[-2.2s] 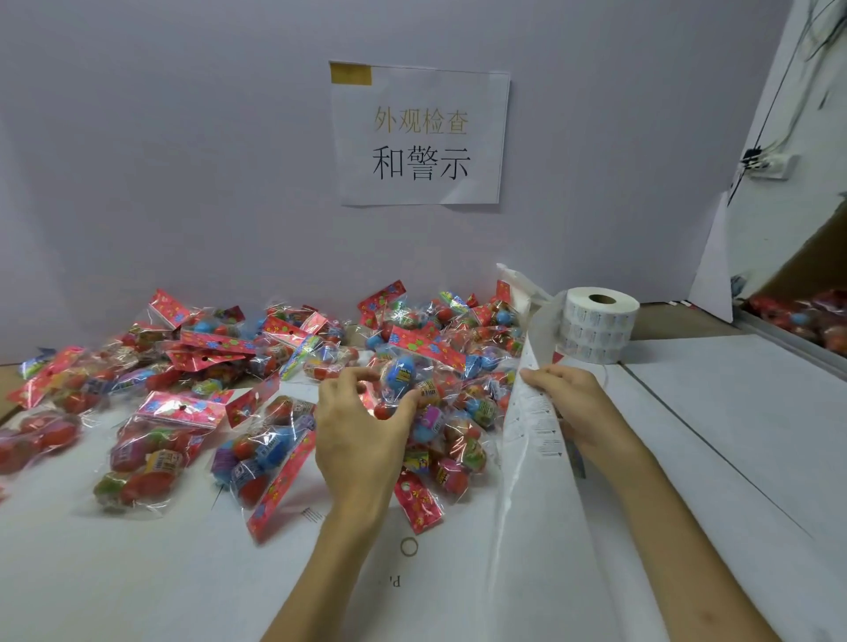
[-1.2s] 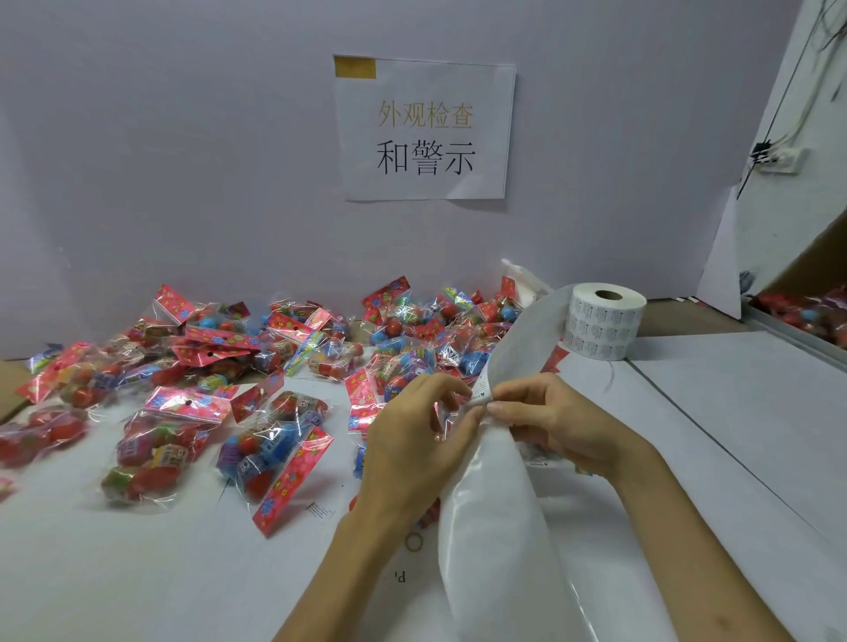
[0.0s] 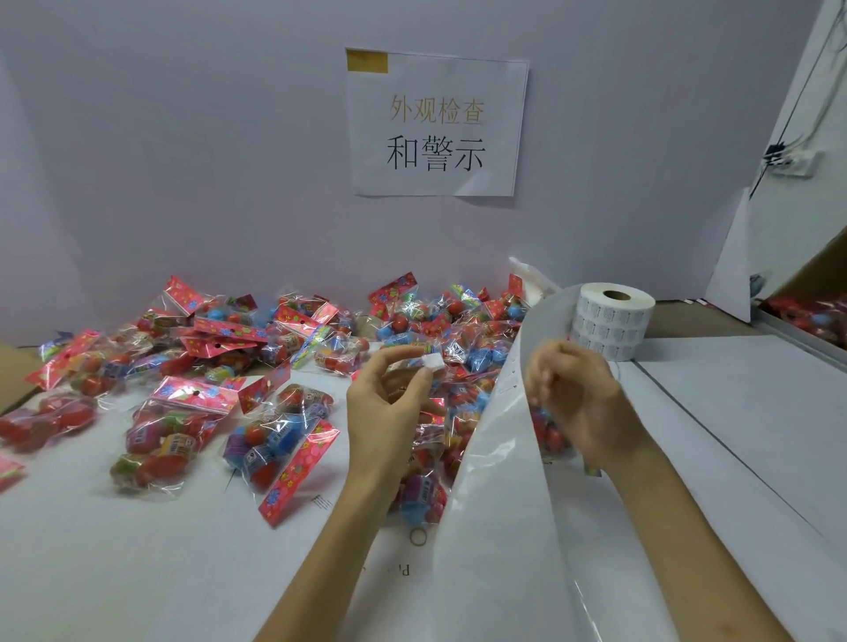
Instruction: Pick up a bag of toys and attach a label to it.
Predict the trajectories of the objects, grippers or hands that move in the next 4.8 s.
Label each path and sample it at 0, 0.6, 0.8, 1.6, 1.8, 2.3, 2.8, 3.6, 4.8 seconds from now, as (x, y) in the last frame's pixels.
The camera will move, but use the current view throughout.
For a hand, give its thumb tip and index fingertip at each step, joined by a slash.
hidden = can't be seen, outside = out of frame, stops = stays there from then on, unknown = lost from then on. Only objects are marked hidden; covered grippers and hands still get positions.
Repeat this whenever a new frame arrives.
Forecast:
clear bag of colorful toy eggs with red header: (421, 457) (421, 457) (421, 457) (429, 434) (415, 412) (409, 390) (428, 356) (416, 358) (390, 362)
small white printed label: (431, 360) (466, 377) (465, 380) (464, 346) (464, 338) (456, 344) (486, 321) (482, 322) (447, 371)
left hand: (429, 365)/(422, 348) (451, 399)/(459, 355) (445, 401)/(458, 358) (397, 399)/(399, 355) (384, 386)/(371, 344) (375, 359)/(352, 338) (417, 345)/(409, 339) (437, 368)/(432, 365) (416, 356)/(416, 363)
right hand: (540, 357)/(552, 388) (462, 381)/(467, 371) (468, 385)/(471, 385) (442, 404)/(466, 345) (440, 402)/(467, 339) (438, 407)/(462, 342) (470, 383)/(488, 330) (475, 372)/(487, 330) (470, 385)/(455, 374)

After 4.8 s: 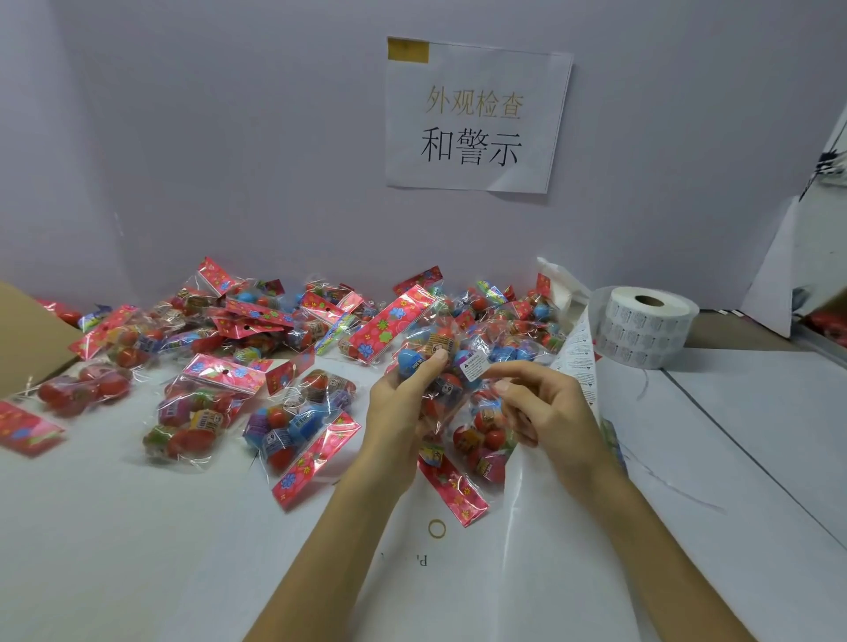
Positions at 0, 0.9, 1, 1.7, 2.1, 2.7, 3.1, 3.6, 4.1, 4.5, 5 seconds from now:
clear bag of colorful toy eggs with red header: (417, 353) (446, 354) (449, 354) (455, 354) stops
small white printed label: (474, 367) (494, 383) (496, 383) (499, 387) (496, 383) (490, 374) (493, 378) (482, 390) stops
left hand: (444, 349)/(442, 357) (488, 387)/(469, 369) (488, 390)/(471, 371) (489, 389)/(479, 372) (485, 384)/(480, 370) (484, 376)/(463, 350) (488, 387)/(460, 353) (473, 389)/(451, 350) (480, 376)/(456, 348) (476, 373)/(452, 346) (481, 375)/(446, 337)
right hand: (496, 382)/(482, 370) (485, 376)/(487, 356) (484, 372)/(488, 366) (506, 366)/(490, 373) (503, 367)/(485, 371) (497, 379)/(489, 362) (500, 369)/(491, 366) (492, 378)/(487, 367) (490, 378)/(490, 370) (496, 376)/(488, 374) (497, 374)/(487, 363)

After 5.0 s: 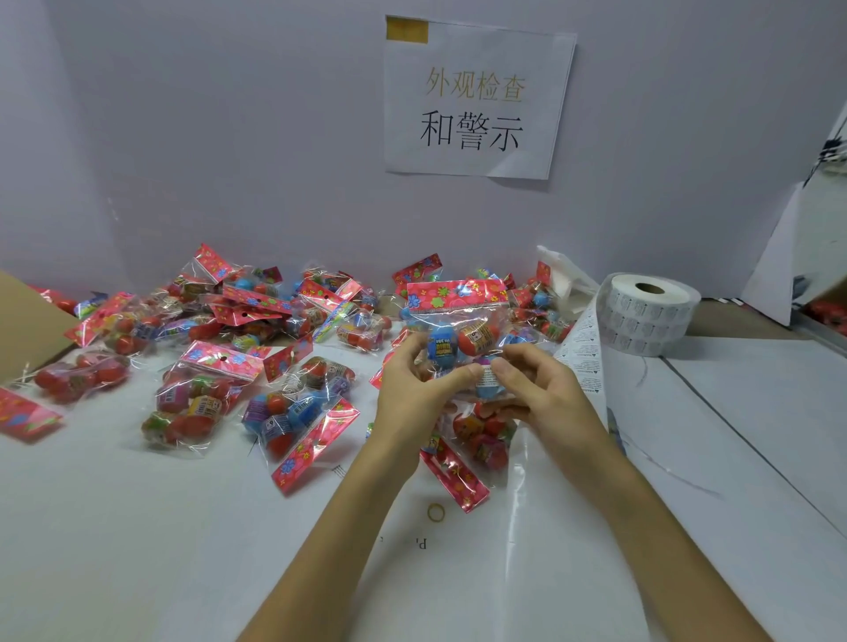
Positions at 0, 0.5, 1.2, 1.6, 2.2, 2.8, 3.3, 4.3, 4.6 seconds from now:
clear bag of colorful toy eggs with red header: (458, 339) (473, 342) (464, 319) (463, 323) (473, 349) (471, 362) (513, 380) hidden hidden
clear bag of mostly blue toy eggs with red header: hidden hidden hidden hidden hidden hidden hidden (517, 330) (498, 323)
small white printed label: (487, 376) hidden hidden hidden hidden (521, 356) (524, 432) hidden hidden
left hand: (481, 360)/(445, 323) (500, 360)/(479, 327) (450, 371)/(453, 334) (474, 360)/(464, 340) (479, 376)/(457, 349) (481, 384)/(489, 386) (510, 383)/(510, 366) (464, 372)/(474, 370) (462, 377)/(473, 376)
right hand: (497, 359)/(486, 349) (487, 372)/(488, 341) (517, 346)/(513, 324) (519, 348)/(504, 339) (499, 366)/(501, 338) (520, 345)/(528, 316) (530, 360)/(524, 352) (649, 301)/(636, 295) (486, 335)/(498, 298)

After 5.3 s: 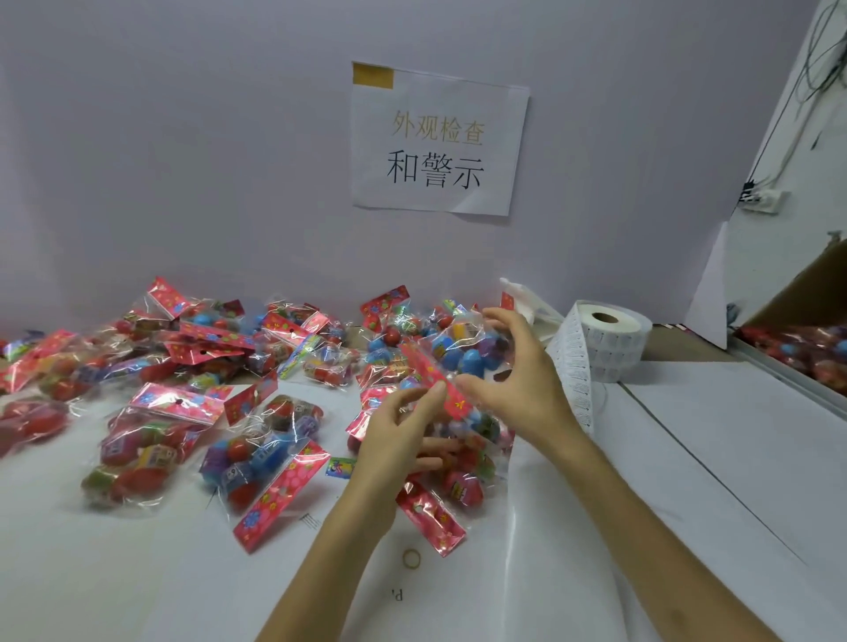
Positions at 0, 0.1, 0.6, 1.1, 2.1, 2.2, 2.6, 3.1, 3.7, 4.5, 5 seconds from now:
clear bag of mostly blue toy eggs with red header: (458, 357) (444, 368) (398, 376) (422, 405) (447, 407) (450, 414) (448, 423) (461, 425) (448, 417) stops
left hand: (447, 380)/(439, 386) (454, 378)/(440, 385) (375, 367)/(374, 366) (410, 376)/(387, 363) (441, 401)/(438, 408) (438, 405)/(440, 406) (458, 411)/(439, 393) (459, 408)/(451, 402) (446, 404)/(435, 388) (433, 391)/(435, 389) (428, 394)/(431, 396)
right hand: (452, 379)/(480, 313) (435, 400)/(475, 324) (463, 387)/(463, 380) (437, 411)/(431, 395) (458, 381)/(454, 390) (455, 383)/(453, 386) (454, 397)/(449, 393) (461, 393)/(462, 390) (461, 392)/(456, 401) (463, 394)/(469, 407) (466, 385)/(458, 397)

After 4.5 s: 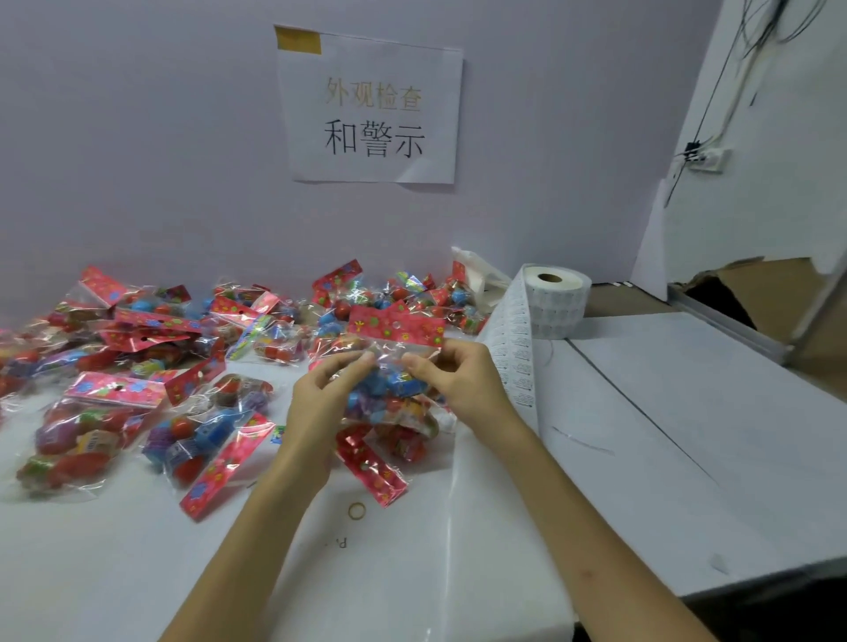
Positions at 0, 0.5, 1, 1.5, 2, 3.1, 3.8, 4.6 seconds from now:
clear bag of mostly blue toy eggs with red header: (390, 375) (384, 376) (407, 351) (368, 335) (335, 324) (336, 371) (302, 368) (302, 368)
long white label backing strip: (503, 400) (503, 400) (503, 400) (503, 400) (499, 392) (451, 383) (436, 388) (432, 390)
left hand: (372, 355)/(376, 354) (368, 359)/(371, 360) (357, 343)/(342, 335) (396, 373)/(368, 339) (334, 354)/(330, 329) (368, 359)/(359, 348) (415, 383)/(406, 378) (395, 384)/(405, 386)
right hand: (403, 356)/(410, 369) (403, 347)/(399, 360) (426, 332)/(424, 340) (404, 357)/(397, 344) (499, 332)/(502, 309) (452, 355)/(440, 350) (440, 398)/(413, 378) (433, 407)/(437, 406)

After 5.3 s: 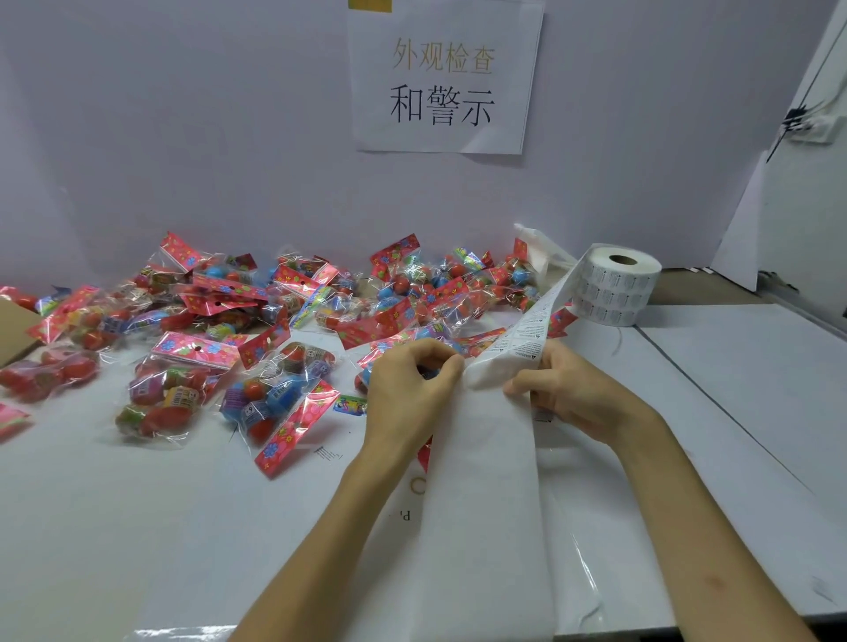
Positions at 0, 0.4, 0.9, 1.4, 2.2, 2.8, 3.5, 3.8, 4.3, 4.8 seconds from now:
clear bag of mostly blue toy eggs with red header: (386, 344) (386, 344) (386, 344) (386, 344) (413, 346) (408, 302) (368, 297) (371, 296) stops
small white printed label: (468, 364) (445, 340) (440, 327) (444, 328) (466, 294) (502, 269) (427, 314) stops
long white label backing strip: (499, 375) (507, 367) (541, 390) stops
left hand: (453, 360)/(466, 362) (427, 332)/(435, 336) (434, 336)/(428, 314) (411, 352)/(412, 306) (386, 346)/(391, 319) (438, 323)/(433, 319) (403, 316)/(396, 310) (396, 310)/(393, 307) (405, 316)/(394, 305) (420, 331)/(399, 312)
right hand: (502, 393)/(489, 385) (517, 374)/(506, 367) (526, 281)/(526, 289) (448, 328)/(450, 329) (436, 344)/(471, 295) (466, 312)/(499, 274) (457, 325)/(428, 320) (451, 326)/(429, 318) stops

